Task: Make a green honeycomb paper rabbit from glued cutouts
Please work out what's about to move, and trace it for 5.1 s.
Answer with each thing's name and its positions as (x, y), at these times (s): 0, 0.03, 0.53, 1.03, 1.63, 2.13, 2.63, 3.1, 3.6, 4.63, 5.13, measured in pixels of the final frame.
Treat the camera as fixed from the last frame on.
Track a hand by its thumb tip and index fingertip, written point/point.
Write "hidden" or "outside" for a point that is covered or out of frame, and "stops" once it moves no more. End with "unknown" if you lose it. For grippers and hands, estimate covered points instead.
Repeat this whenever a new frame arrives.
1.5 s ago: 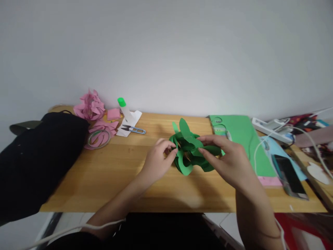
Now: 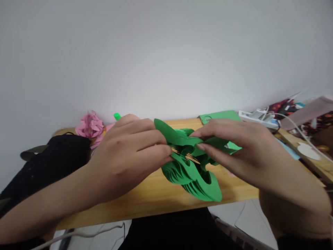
green honeycomb paper rabbit: (190, 161) (191, 162) (191, 167) (190, 170) (189, 183) (185, 177) (193, 176) (195, 193) (195, 194) (199, 190) (201, 182)
left hand: (174, 151)/(165, 155) (174, 151)/(165, 156) (183, 146)/(171, 152) (186, 143)/(169, 151) (185, 150)/(171, 162) (164, 154)/(165, 159) (153, 189)/(177, 134) (183, 167)/(200, 163) (181, 157)/(184, 171) (185, 158)/(186, 173) (179, 166)/(194, 177)
right hand: (201, 141)/(193, 141) (202, 142)/(193, 142) (205, 144)/(198, 142) (212, 146)/(197, 152) (203, 165)/(197, 165) (219, 156)/(217, 169) (227, 159)/(219, 172) (226, 171)/(219, 176) unknown

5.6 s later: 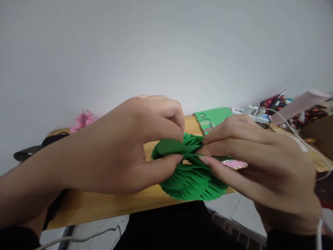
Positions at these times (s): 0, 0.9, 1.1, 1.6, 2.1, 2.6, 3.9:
green honeycomb paper rabbit: (189, 167) (189, 165) (190, 163) (190, 162) (191, 163) (193, 160) (200, 150)
left hand: (178, 150)/(182, 159) (174, 142)/(177, 151) (175, 141)/(174, 151) (176, 140)/(175, 150) (175, 140)/(172, 149) (188, 141)/(184, 147) (181, 140)/(175, 147)
right hand: (203, 156)/(201, 163) (202, 157)/(203, 158) (202, 153)/(203, 157) (201, 147)/(202, 151) (199, 145)/(200, 145) (196, 147)/(187, 140) (252, 152)/(250, 145)

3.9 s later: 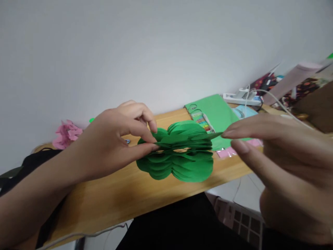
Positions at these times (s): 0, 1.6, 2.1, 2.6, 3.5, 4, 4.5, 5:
green honeycomb paper rabbit: (179, 151) (168, 158) (166, 159) (167, 158) (166, 159) (165, 157) (162, 157) (161, 158)
right hand: (236, 144)/(230, 138) (192, 153)/(184, 161) (194, 153)/(183, 163) (194, 151)/(179, 156) (187, 157)/(178, 161) (187, 153)/(179, 156) (183, 155)/(176, 155) (181, 146)/(184, 156)

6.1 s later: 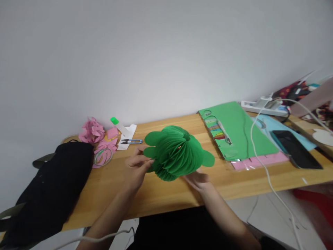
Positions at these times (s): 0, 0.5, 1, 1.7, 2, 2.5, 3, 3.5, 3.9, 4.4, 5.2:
green honeycomb paper rabbit: (176, 152) (173, 153) (165, 167) (165, 166) (165, 166) (165, 168) (169, 172) (169, 175) (171, 175) (178, 177) (174, 180)
left hand: (153, 161)/(153, 161) (154, 157)/(155, 159) (158, 162)/(151, 171) (157, 160)/(151, 173) (158, 160)/(150, 172) (159, 162)/(149, 174) (161, 163)/(153, 179) (160, 163)/(153, 182) (157, 166)/(154, 183) (160, 165)/(157, 183) (165, 169)/(156, 181)
right hand: (213, 179)/(175, 157) (223, 159)/(197, 135) (184, 168)/(171, 160) (184, 166)/(179, 162) (183, 170)/(176, 162) (177, 172)/(172, 166) (178, 172)/(172, 171) (182, 175)/(176, 172) (177, 175)/(178, 175) (178, 165)/(181, 167) (179, 164)/(178, 172)

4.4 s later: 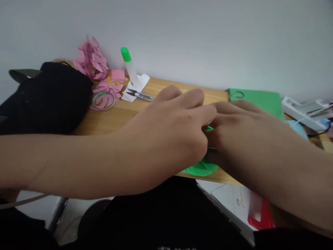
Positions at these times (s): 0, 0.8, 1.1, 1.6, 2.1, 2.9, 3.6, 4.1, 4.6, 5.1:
green honeycomb paper rabbit: (202, 154) (191, 154) (186, 157) (183, 153) (186, 147) (190, 152) (187, 147) stops
left hand: (191, 134)/(177, 153) (186, 139)/(173, 148) (180, 142)/(169, 149) (177, 137)/(164, 146) (168, 134)/(162, 143) (153, 144)/(162, 142) (151, 142)/(158, 139) (149, 142)/(157, 138) (149, 143)/(159, 136) (151, 143)/(161, 140)
right hand: (199, 140)/(200, 143) (199, 139)/(195, 147) (194, 139)/(188, 154) (195, 141)/(194, 154) (205, 120)/(197, 135) (232, 153)/(229, 158) (217, 159)/(215, 152) (218, 159)/(212, 157) (219, 157)/(210, 157) (213, 160)/(210, 155)

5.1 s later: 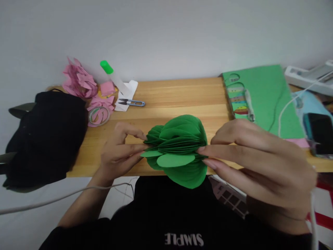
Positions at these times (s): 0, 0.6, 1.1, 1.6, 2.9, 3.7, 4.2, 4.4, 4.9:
green honeycomb paper rabbit: (178, 149) (178, 152) (177, 147) (176, 145) (179, 140) (180, 139) (179, 130) (176, 125) (179, 132)
left hand: (146, 151)/(154, 147) (149, 152)/(156, 150) (150, 147)/(154, 147) (152, 144)/(154, 146) (145, 139)/(147, 145) (152, 138)/(150, 140) (148, 136)/(146, 130) (133, 122)/(137, 112) (178, 117)/(174, 123)
right hand: (206, 160)/(201, 156) (207, 160)/(202, 159) (212, 160)/(206, 159) (212, 145)/(210, 147) (201, 133)/(201, 140) (205, 128)/(206, 143) (199, 111)/(205, 126) (198, 103)/(203, 122) (192, 113)/(198, 131)

